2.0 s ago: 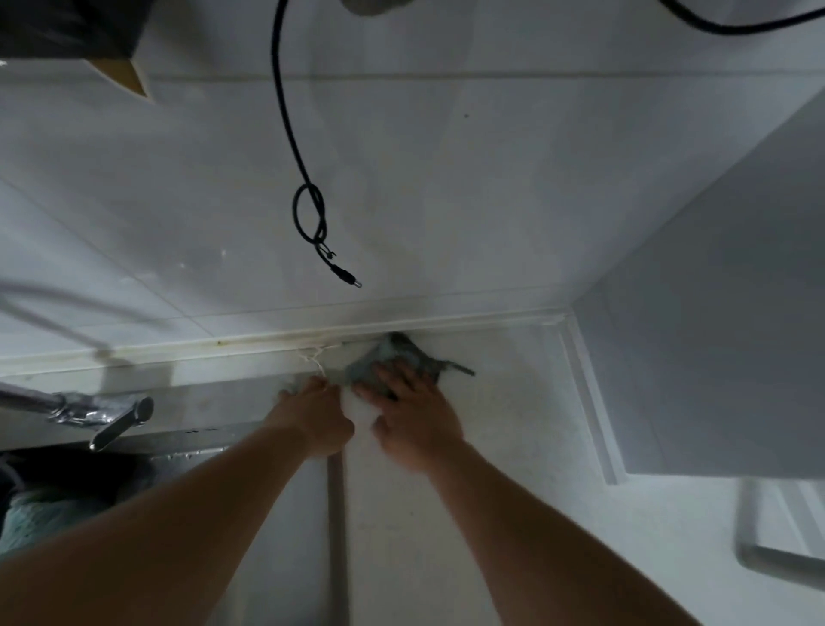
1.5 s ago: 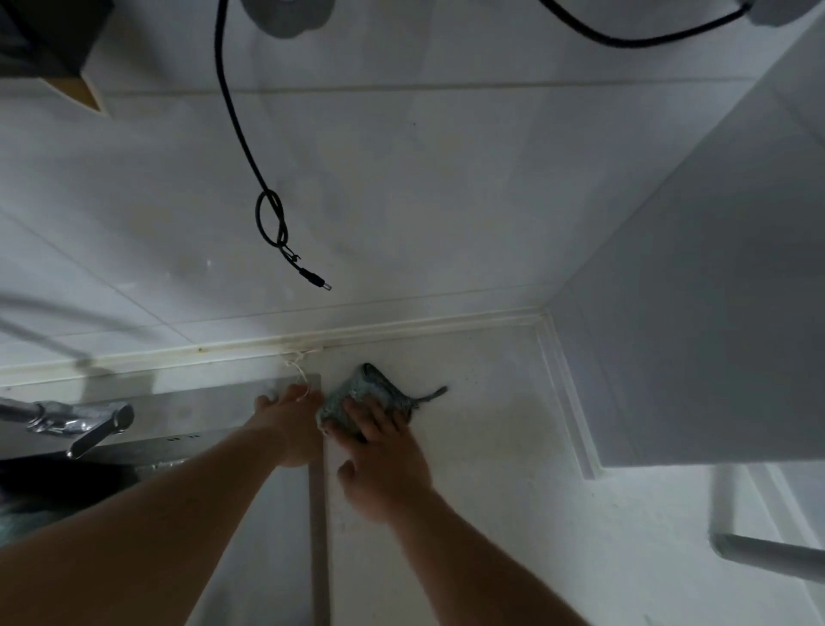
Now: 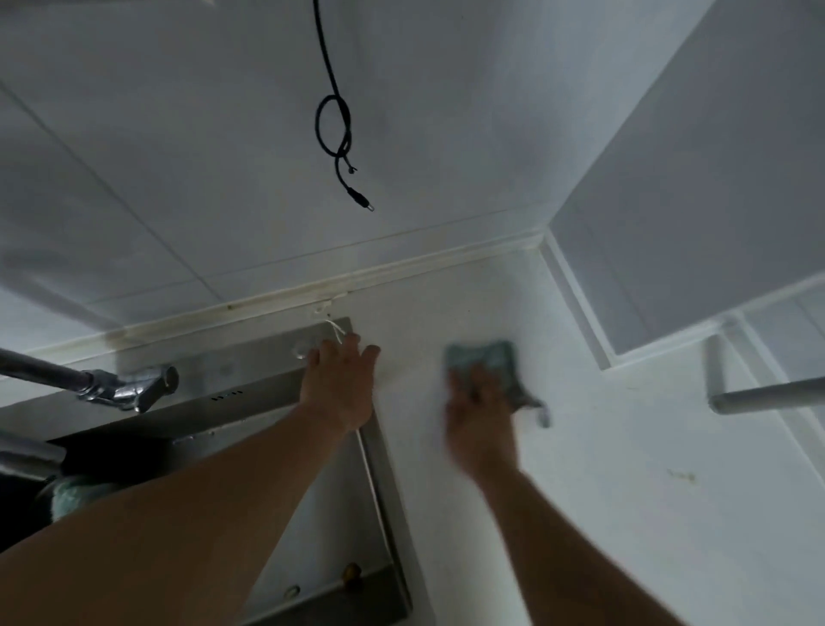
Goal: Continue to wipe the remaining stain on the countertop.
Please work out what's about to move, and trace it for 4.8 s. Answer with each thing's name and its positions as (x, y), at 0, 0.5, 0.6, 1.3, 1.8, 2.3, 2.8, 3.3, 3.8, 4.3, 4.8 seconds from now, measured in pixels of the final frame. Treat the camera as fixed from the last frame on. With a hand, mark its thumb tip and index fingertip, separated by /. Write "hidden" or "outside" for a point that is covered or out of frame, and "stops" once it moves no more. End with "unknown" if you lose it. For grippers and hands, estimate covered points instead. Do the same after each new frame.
gray-green cleaning cloth: (485, 370) (416, 425) (416, 447) (574, 363) (651, 408) (679, 412) (587, 396) (564, 454) (559, 544) (644, 422) (591, 437)
left hand: (359, 390)/(373, 347) (361, 407)/(393, 351) (357, 405)/(394, 350) (427, 398)/(435, 345) (430, 421)/(456, 358) (416, 418)/(461, 360) (416, 414)/(458, 357) (417, 416)/(454, 356) (482, 455)/(499, 388) (499, 458)/(502, 388) (502, 461)/(504, 387)
right hand: (458, 394)/(462, 367) (391, 431)/(393, 428) (398, 470)/(403, 459) (578, 368)/(565, 363) (647, 418)/(643, 404) (664, 426)/(677, 404) (571, 392)/(565, 391) (543, 446)/(535, 432) (545, 559)/(538, 534) (642, 425)/(649, 400) (577, 451)/(570, 421)

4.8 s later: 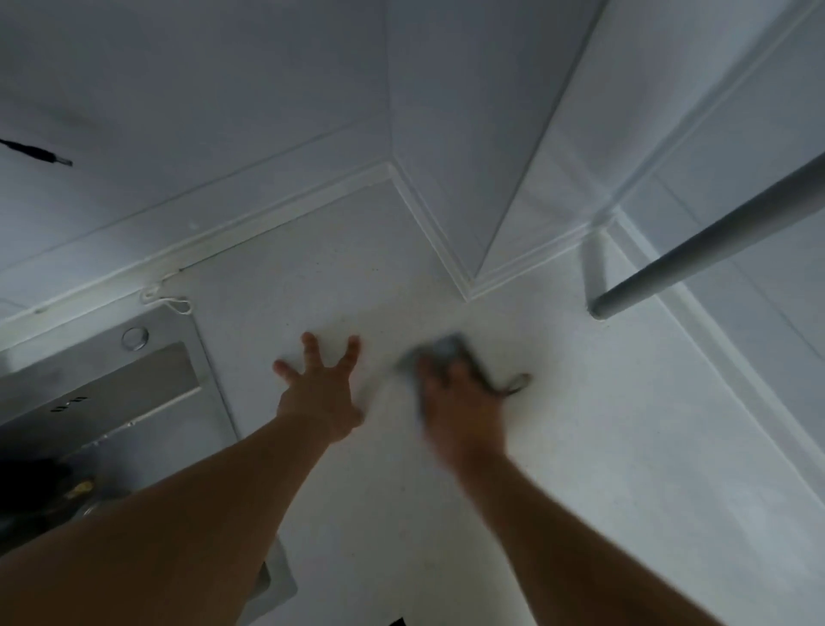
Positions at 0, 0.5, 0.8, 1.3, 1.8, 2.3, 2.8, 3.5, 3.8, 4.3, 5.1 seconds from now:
gray-green cleaning cloth: (443, 369) (374, 500) (504, 433) (503, 512) (540, 474) (551, 315) (598, 258) (480, 349) (677, 362) (635, 295) (640, 425)
left hand: (360, 413)/(355, 336) (354, 414)/(355, 337) (356, 413)/(357, 344) (329, 478)/(374, 411) (374, 408)/(365, 382) (458, 356)/(425, 275) (460, 352)/(425, 274) (453, 347)/(423, 276) (531, 378)/(509, 309) (542, 403)/(535, 314) (541, 405)/(533, 315)
right hand: (429, 387)/(420, 357) (355, 547)/(341, 503) (492, 445)/(500, 409) (484, 515)/(491, 479) (502, 477)/(516, 455) (524, 321)/(552, 287) (554, 266)/(566, 249) (454, 377)/(450, 329) (632, 354)/(645, 332) (614, 315)/(608, 296) (600, 427)/(602, 414)

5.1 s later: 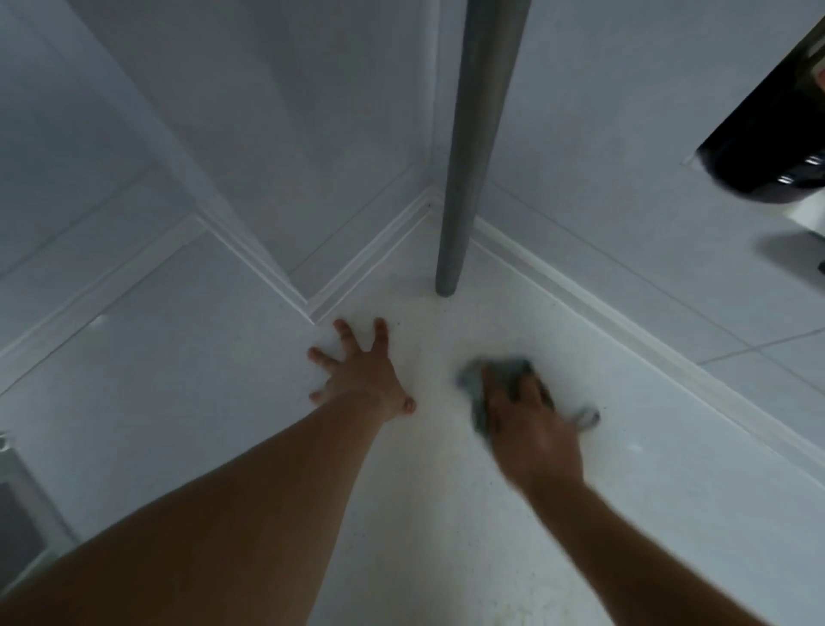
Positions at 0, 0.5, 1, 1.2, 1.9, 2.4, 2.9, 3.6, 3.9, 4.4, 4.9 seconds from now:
gray-green cleaning cloth: (503, 388) (520, 353) (531, 420) outside (493, 528) (518, 531) (554, 398) (645, 383) (533, 303) (567, 321) (478, 241)
left hand: (414, 403)/(380, 316) (415, 400)/(375, 318) (325, 517)/(356, 433) (320, 546)/(353, 452) (340, 538)/(354, 447) (405, 440)/(390, 401) (421, 432)/(392, 397) stops
right hand: (463, 406)/(472, 389) (474, 368)/(495, 346) (514, 426)/(520, 387) outside/(321, 623) (484, 536)/(472, 487) (499, 540)/(502, 512) (554, 418)/(543, 377) (649, 423)/(637, 355) (528, 321)/(523, 278) (574, 336)/(559, 295) (459, 272)/(455, 240)

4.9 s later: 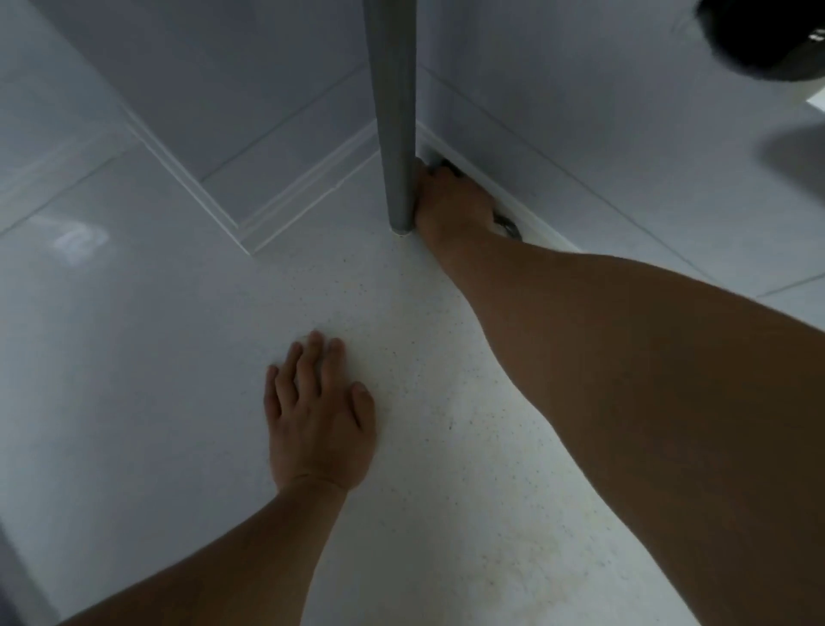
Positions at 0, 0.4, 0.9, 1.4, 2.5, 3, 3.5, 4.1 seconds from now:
gray-green cleaning cloth: (445, 174) (560, 291) outside (500, 484) outside (509, 558) (543, 282) (700, 412)
left hand: (353, 383)/(325, 341) (353, 388)/(327, 343) (366, 399)/(327, 347) (366, 398)/(328, 344) (485, 482)/(480, 422) (474, 460)/(476, 409) (490, 461)/(474, 406) (475, 464)/(471, 407)
right hand: (421, 209)/(420, 172) (559, 305)/(545, 261) outside (479, 489)/(493, 437) outside (512, 610)/(472, 550) (546, 302)/(528, 260) (673, 427)/(678, 369)

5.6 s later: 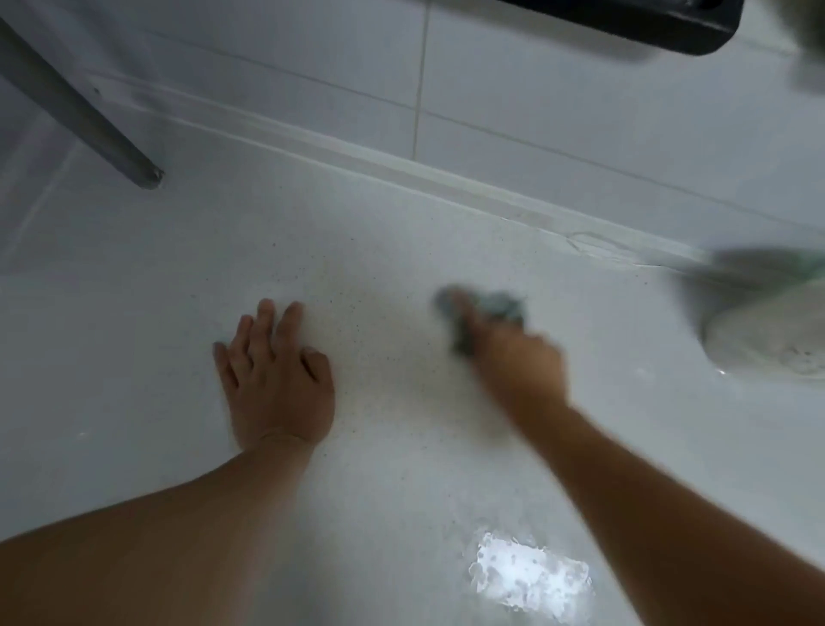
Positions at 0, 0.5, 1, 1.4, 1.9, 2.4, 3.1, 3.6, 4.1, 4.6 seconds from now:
gray-green cleaning cloth: (481, 318) (468, 397) (457, 479) (378, 622) outside outside (679, 580) (672, 443) (627, 317) (626, 287)
left hand: (302, 353)/(285, 307) (302, 357)/(285, 311) (303, 358)/(288, 312) (306, 360)/(293, 317) (353, 553)/(346, 492) (361, 554)/(346, 489) (414, 479)/(403, 441) (433, 385)/(407, 345) stops
right hand: (447, 327)/(443, 296) (430, 396)/(415, 373) (441, 453)/(425, 421) outside/(374, 576) outside/(431, 609) outside/(444, 620) (645, 569)/(673, 523) (642, 444)/(660, 395) (594, 329)/(622, 285) (602, 307)/(620, 258)

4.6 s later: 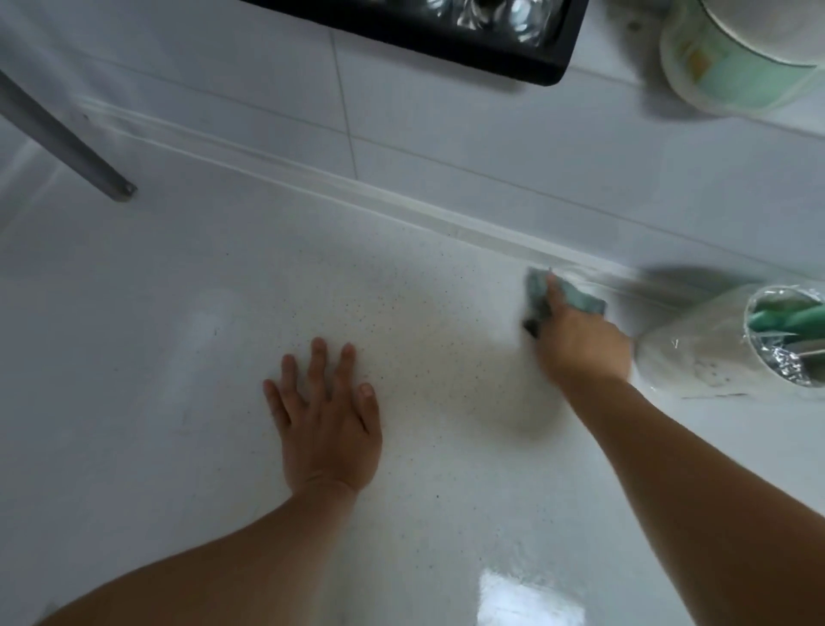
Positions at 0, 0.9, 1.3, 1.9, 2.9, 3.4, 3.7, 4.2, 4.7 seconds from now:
gray-green cleaning cloth: (559, 301) (600, 336) (465, 567) outside (729, 596) (685, 470) (608, 359) (785, 501) (751, 445)
white utensil holder with ladle: (735, 343) (735, 343) (735, 343) (735, 343) (735, 343) (735, 343) (735, 343) (754, 322) (639, 312)
left hand: (359, 384)/(339, 347) (360, 389)/(340, 352) (365, 388)/(345, 352) (415, 622)/(423, 537) (462, 536)/(467, 471) (482, 511)/(496, 432) (479, 492)/(488, 430) outside (746, 352)/(738, 220)
right hand: (537, 319)/(555, 273) (593, 350)/(638, 319) (457, 556)/(449, 501) outside (645, 585)/(653, 526) (629, 480)/(624, 436) (601, 373)/(594, 323) (765, 530)/(779, 450) (722, 451)/(731, 394)

